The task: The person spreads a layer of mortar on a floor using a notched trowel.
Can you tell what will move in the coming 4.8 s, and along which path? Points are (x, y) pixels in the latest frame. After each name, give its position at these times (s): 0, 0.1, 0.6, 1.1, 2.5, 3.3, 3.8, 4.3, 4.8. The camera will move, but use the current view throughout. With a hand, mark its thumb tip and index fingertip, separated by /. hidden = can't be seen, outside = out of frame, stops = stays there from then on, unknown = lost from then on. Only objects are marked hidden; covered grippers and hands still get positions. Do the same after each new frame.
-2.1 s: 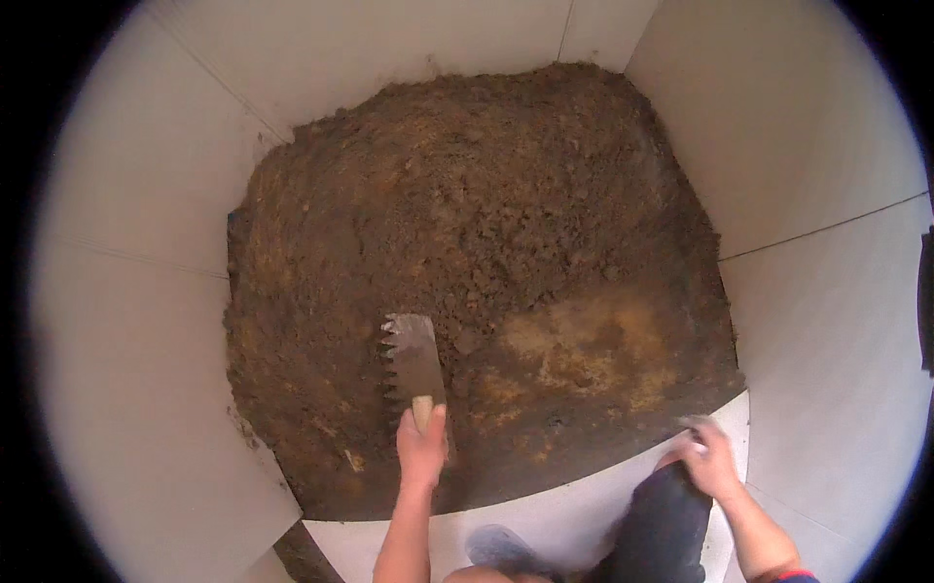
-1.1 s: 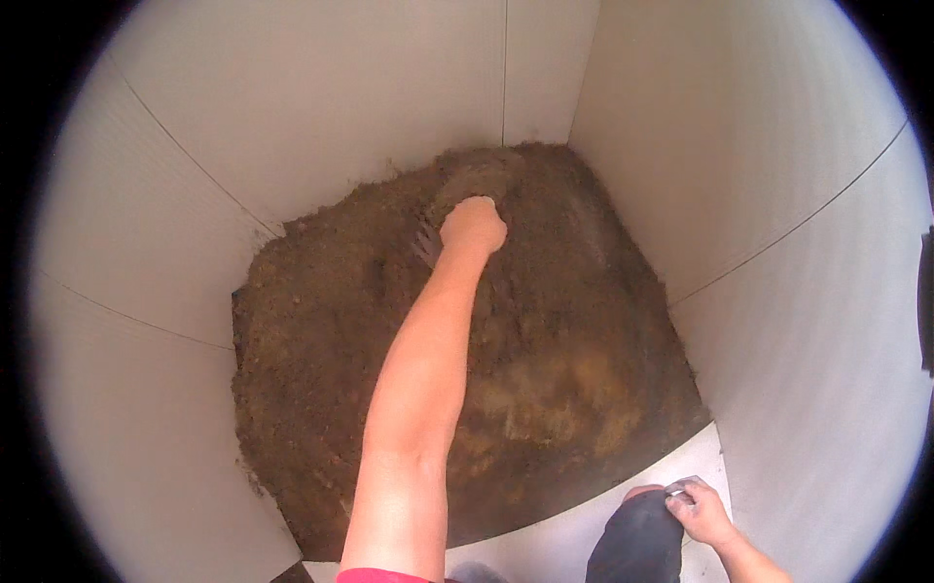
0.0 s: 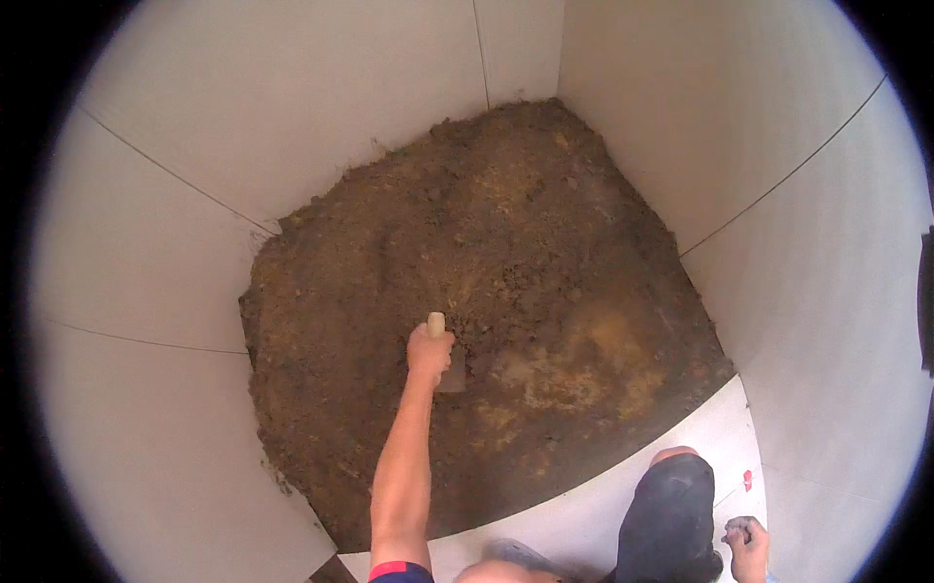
notched trowel with wooden handle: (441, 332) (440, 294) (426, 361) (488, 340) (527, 321) (629, 327) (488, 302) (621, 347) (573, 315)
left hand: (448, 335)/(442, 334) (452, 297)/(438, 292) (441, 394)/(430, 386) (508, 346)/(493, 338) (540, 336)/(521, 318) (634, 360)/(633, 342) (509, 330)/(489, 317) (620, 378)/(621, 360) (568, 358)/(563, 341)
right hand: (735, 527)/(734, 520) (734, 511)/(733, 507) (713, 476)/(712, 469) (697, 510)/(695, 506) (700, 523)/(697, 520) (686, 548)/(684, 543) (684, 530)/(682, 526) (692, 515)/(693, 515) (690, 511)/(690, 518)

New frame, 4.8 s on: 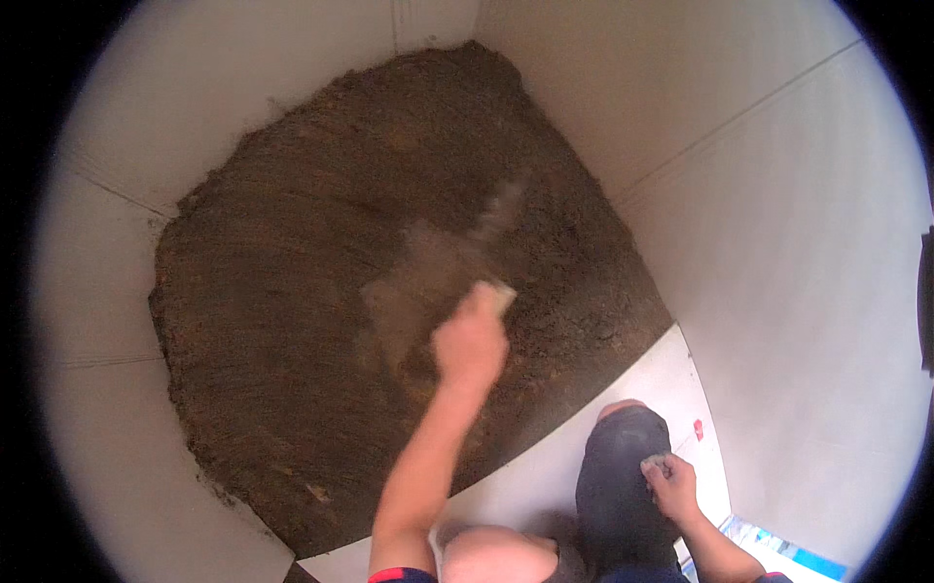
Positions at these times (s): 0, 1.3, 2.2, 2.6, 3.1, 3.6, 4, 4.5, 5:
notched trowel with wooden handle: (487, 270) (437, 263) (564, 391) (551, 429) (579, 396) (530, 464) (569, 412) (597, 347) (605, 340)
left hand: (487, 318)/(480, 300) (423, 290)/(406, 256) (573, 430)/(550, 423) (550, 468)/(532, 459) (554, 474)/(562, 447) (463, 538)/(465, 540) (482, 543)/(482, 544) (494, 539)/(492, 539) (482, 535)/(479, 535)
right hand: (647, 467)/(648, 473) (635, 498)/(634, 489) (632, 456)/(630, 451) (630, 458)/(628, 451) (580, 414)/(570, 416) (541, 458)/(538, 465) (582, 408)/(580, 414) (605, 346)/(602, 352) (606, 310)/(607, 311)

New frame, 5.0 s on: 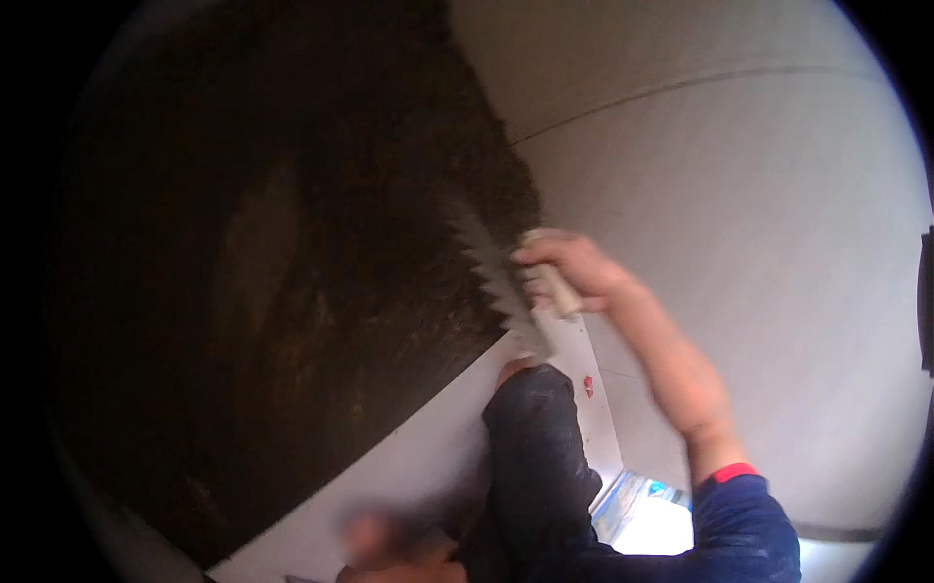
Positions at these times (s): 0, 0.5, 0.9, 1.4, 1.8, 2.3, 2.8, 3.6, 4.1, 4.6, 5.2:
notched trowel with wooden handle: (511, 284) (474, 352) (562, 270) (572, 265) (555, 204) (575, 263) (560, 188) (509, 271) (467, 313) (518, 310) (442, 376)
right hand: (513, 251)/(513, 253) (480, 327)/(481, 315) (568, 251)/(564, 249) (569, 241)/(568, 239) (549, 181)/(550, 177) (572, 238)/(574, 236) (560, 166)/(558, 166) (525, 230)/(515, 220) (472, 275)/(469, 266) (524, 280)/(518, 271) (443, 344)/(439, 337)

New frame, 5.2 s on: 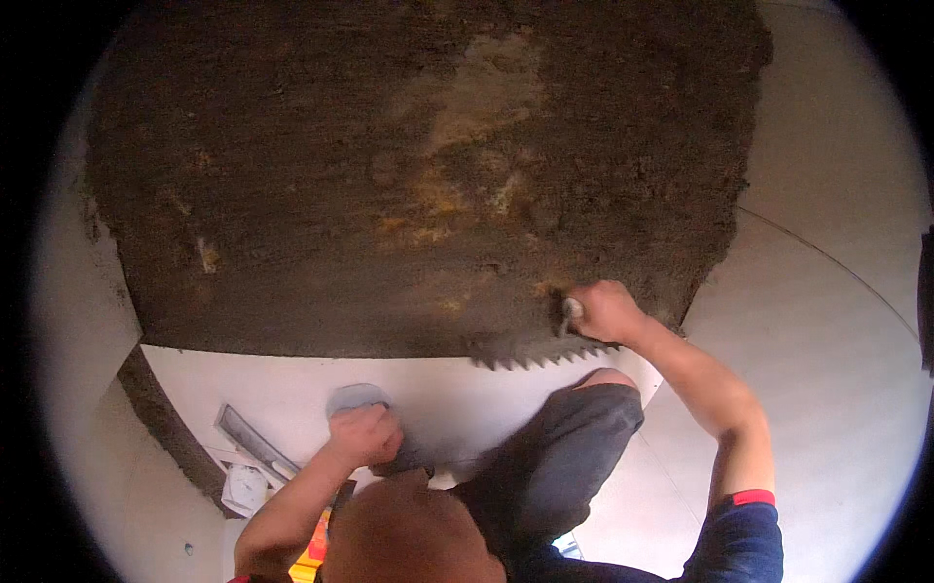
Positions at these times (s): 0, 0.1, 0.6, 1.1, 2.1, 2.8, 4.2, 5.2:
notched trowel with wooden handle: (552, 341) (509, 349) (540, 205) (396, 342) (453, 313) (506, 285) (808, 116) (773, 97)
left hand: (391, 430)/(392, 422) (394, 431)/(394, 423) (400, 427)/(397, 426) (408, 429)/(403, 430) (410, 429)/(400, 434) (401, 433)/(398, 431) (419, 419)/(415, 413) (462, 389)/(462, 375)
right hand: (579, 318)/(580, 309) (543, 320)/(543, 311) (578, 209)/(587, 201) (436, 315)/(434, 302) (508, 287)/(509, 270) (563, 261)/(565, 247) (813, 144)/(817, 143) (704, 388)/(701, 377)

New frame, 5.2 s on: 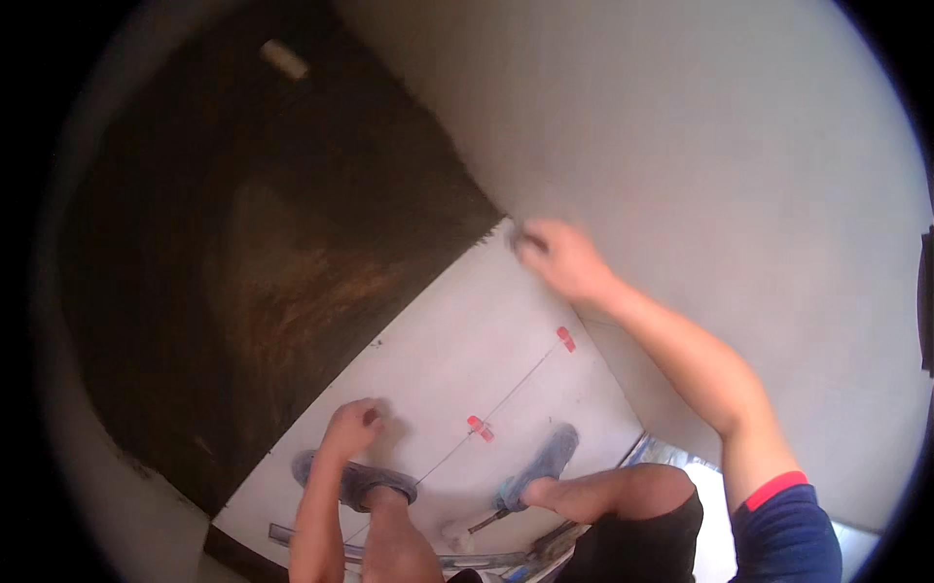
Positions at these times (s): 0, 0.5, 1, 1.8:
left hand: (379, 425)/(377, 415) (456, 400)/(443, 392) outside (766, 461)/(750, 455)
right hand: (526, 253)/(522, 246) (644, 580)/(632, 574) outside outside

